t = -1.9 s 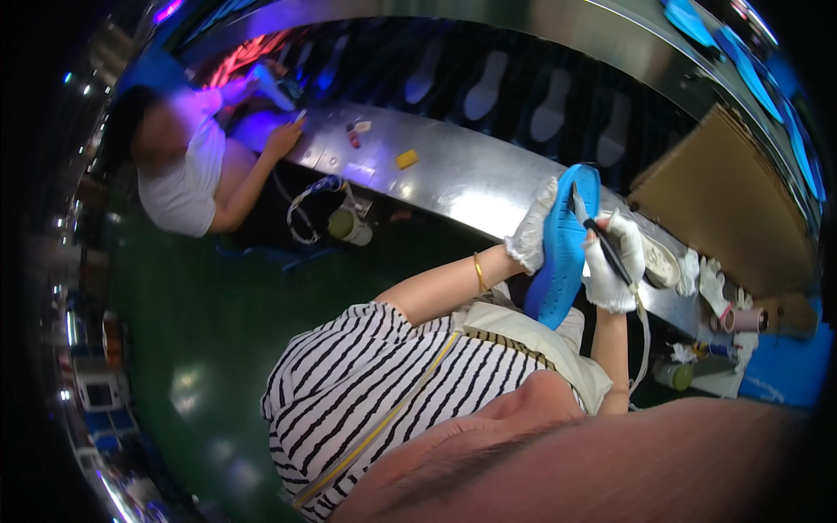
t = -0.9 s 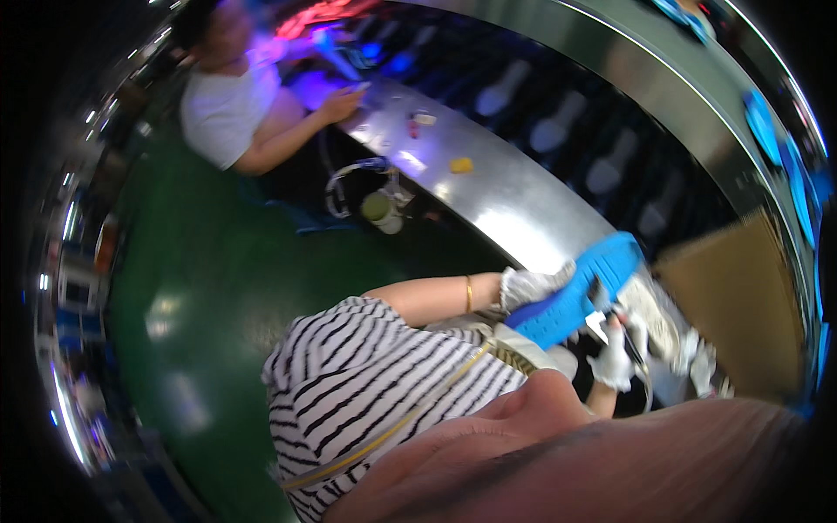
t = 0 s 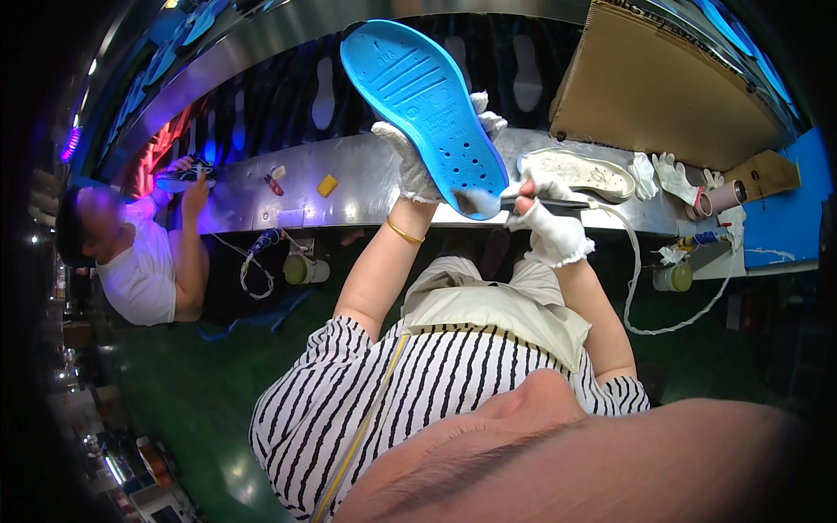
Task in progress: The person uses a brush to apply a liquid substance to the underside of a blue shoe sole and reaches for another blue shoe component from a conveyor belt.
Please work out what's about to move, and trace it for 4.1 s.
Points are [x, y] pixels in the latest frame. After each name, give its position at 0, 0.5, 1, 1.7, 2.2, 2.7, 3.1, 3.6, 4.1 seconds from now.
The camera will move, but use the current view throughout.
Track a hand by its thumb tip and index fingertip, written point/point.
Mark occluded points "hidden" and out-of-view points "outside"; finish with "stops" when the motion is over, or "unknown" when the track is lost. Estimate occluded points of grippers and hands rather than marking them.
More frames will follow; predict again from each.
black glue brush with hose: [539, 204] [541, 197] [529, 200] [579, 169] [548, 187] [530, 195] [521, 217] [548, 197] [532, 201]
blue shoe sole: [426, 118] [488, 111] [503, 131] [446, 128] [505, 194] [488, 171] [476, 149] [503, 131] [474, 97]
left hand: [368, 134]/[467, 88] [443, 118]/[502, 113] [509, 97]/[517, 115] [401, 74]/[462, 83] [472, 152]/[514, 154] [445, 131]/[498, 133] [430, 112]/[486, 114] [448, 131]/[515, 131] [414, 114]/[489, 93]
right hand: [514, 208]/[521, 198] [525, 205]/[526, 198] [517, 208]/[520, 201] [561, 176]/[570, 166] [530, 180]/[537, 167] [515, 205]/[518, 185] [506, 219]/[508, 206] [529, 196]/[536, 188] [513, 206]/[517, 199]

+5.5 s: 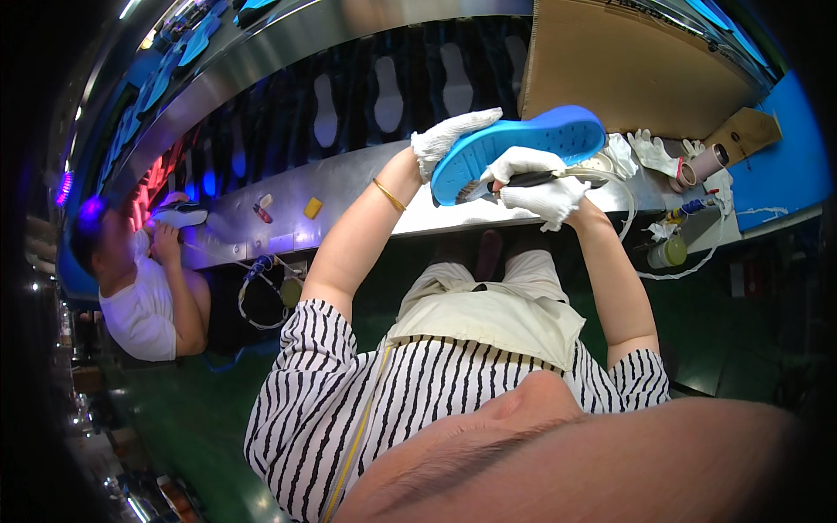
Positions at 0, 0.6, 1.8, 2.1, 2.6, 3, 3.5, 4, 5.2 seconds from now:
black glue brush with hose: [521, 180] [516, 202] [567, 122] [622, 135] [595, 168] [574, 160] [565, 168] [532, 178] [512, 207]
blue shoe sole: [515, 150] [485, 112] [473, 96] outside outside stops
blue shoe sole: outside outside outside outside outside [217, 5] [336, 242] [419, 223] [445, 216]
left hand: [493, 111]/[514, 138] [443, 100]/[499, 108] [416, 78]/[487, 82] outside [281, 7]/outside [267, 3]/[250, 1] [329, 81]/[338, 133] [379, 164]/[443, 159] [402, 186]/[452, 186]
right hand: [510, 196]/[507, 186] [490, 208]/[494, 199] [552, 130]/[565, 121] [608, 139]/[625, 134] [575, 169]/[587, 160] [557, 163]/[564, 150] [546, 171]/[554, 158] [512, 185]/[518, 171] [490, 215]/[492, 204]

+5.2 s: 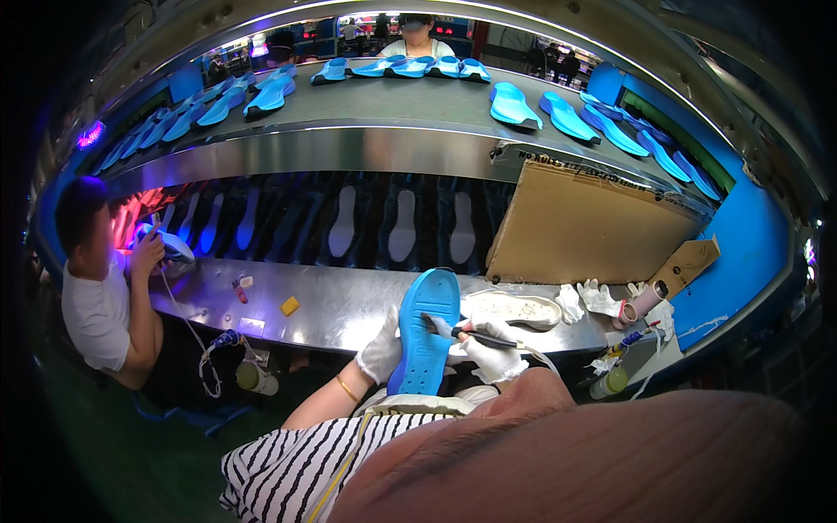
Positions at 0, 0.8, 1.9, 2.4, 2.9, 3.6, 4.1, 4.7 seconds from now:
black glue brush with hose: [476, 336] [465, 336] [474, 314] [471, 323] [471, 324] [491, 306] [492, 312] [464, 330]
blue shoe sole: [425, 333] [401, 281] [405, 247] [451, 268] [439, 279] [397, 299] [448, 325] [435, 308]
left hand: [389, 304]/[429, 314] [358, 279]/[429, 273] [364, 255]/[439, 240] [438, 247]/[461, 257] [449, 244]/[455, 258] [380, 256]/[420, 270] [426, 289]/[461, 293] [401, 276]/[448, 286]
right hand: [457, 341]/[460, 332] [447, 336]/[450, 330] [470, 316]/[473, 314] [462, 335]/[462, 326] [463, 333]/[463, 325] [479, 312]/[485, 303] [476, 312]/[481, 301] [446, 334]/[449, 320]

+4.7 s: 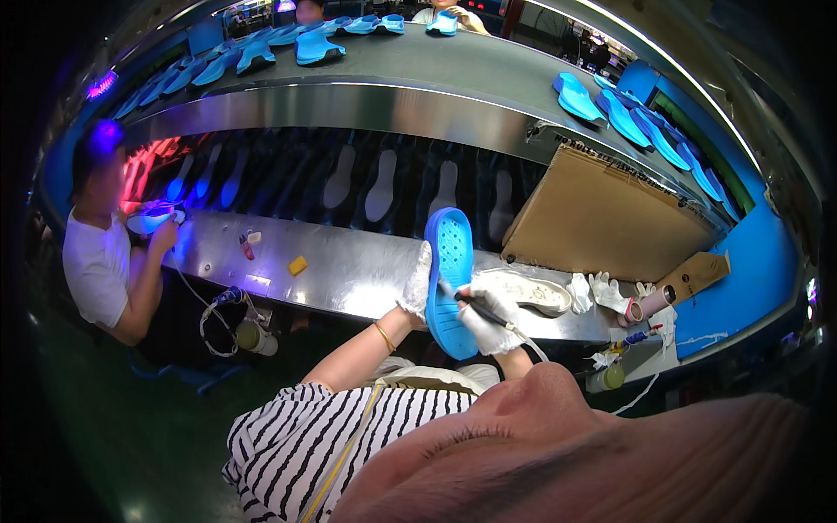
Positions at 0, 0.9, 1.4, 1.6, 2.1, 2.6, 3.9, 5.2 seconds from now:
black glue brush with hose: [479, 307] [492, 301] [482, 306] [475, 316] [490, 304] [483, 309] [502, 303] [518, 266]
blue shoe sole: [451, 281] [460, 249] [442, 220] [447, 213] [470, 220] [482, 229] [487, 256] [475, 253]
left hand: [421, 245]/[466, 260] [414, 243]/[473, 248] [401, 224]/[459, 218] [404, 216]/[461, 209] [422, 207]/[471, 218] [446, 205]/[484, 223] [457, 226]/[494, 253] [449, 238]/[484, 250]
right hand: [460, 309]/[465, 295] [475, 298]/[478, 294] [461, 308]/[465, 300] [459, 317]/[462, 311] [476, 312]/[478, 305] [471, 312]/[475, 304] [488, 306]/[490, 301] [507, 266]/[512, 257]

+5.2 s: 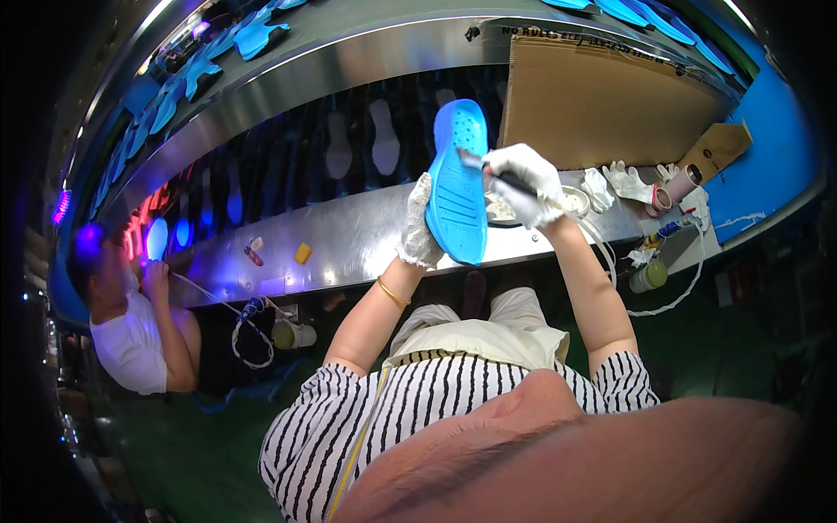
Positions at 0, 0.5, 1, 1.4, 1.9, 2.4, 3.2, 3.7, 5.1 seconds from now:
black glue brush with hose: [507, 180] [546, 211] [574, 209] [560, 219] [555, 219] [554, 219] [498, 180] [475, 226] [474, 247]
blue shoe sole: [459, 180] [436, 142] outside stops
blue shoe sole: [258, 37] [258, 37] [258, 37] [258, 37] [276, 26] [370, 224] [463, 235] [449, 234] [396, 183]
left hand: [421, 175]/[468, 173] [392, 139]/[442, 137] outside [272, 47]/[267, 38] [205, 75]/[202, 41] [316, 103]/[330, 148] [409, 192]/[457, 179] [397, 193]/[445, 185] [354, 197]/[428, 164]
right hand: [496, 183]/[495, 173] [528, 215]/[529, 202] [560, 211]/[565, 201] [539, 220]/[544, 207] [534, 223]/[537, 206] [535, 223]/[540, 210] [480, 183]/[484, 171] [455, 229]/[457, 211] [456, 251]/[458, 242]

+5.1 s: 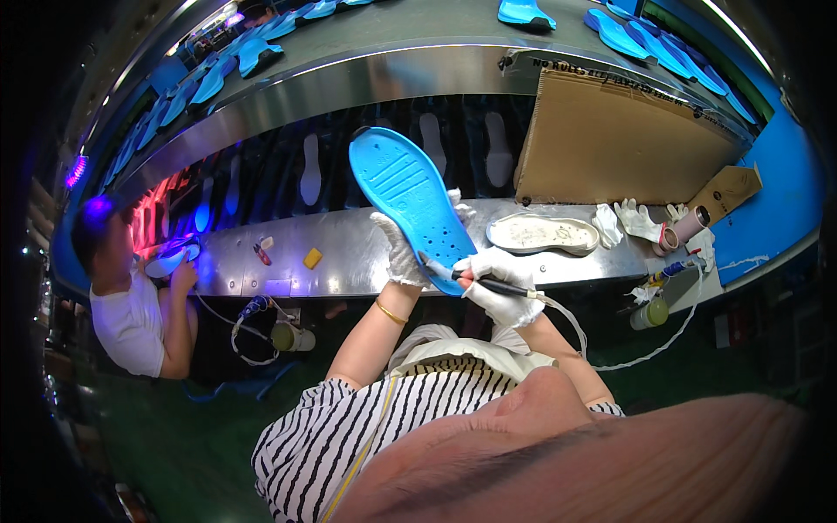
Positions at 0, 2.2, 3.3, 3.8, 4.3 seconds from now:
black glue brush with hose: [484, 281] [530, 226] [487, 266] [507, 238] [516, 239]
blue shoe sole: [412, 209] [413, 211] [452, 221] [449, 212] [455, 184]
left hand: [369, 219]/[445, 191] [383, 173]/[430, 171] [409, 188]/[465, 188] [404, 177]/[466, 176] [407, 201]/[472, 192]
right hand: [466, 284]/[469, 275] [517, 232]/[522, 221] [477, 263]/[476, 247] [492, 240]/[494, 232] [499, 249]/[502, 245]

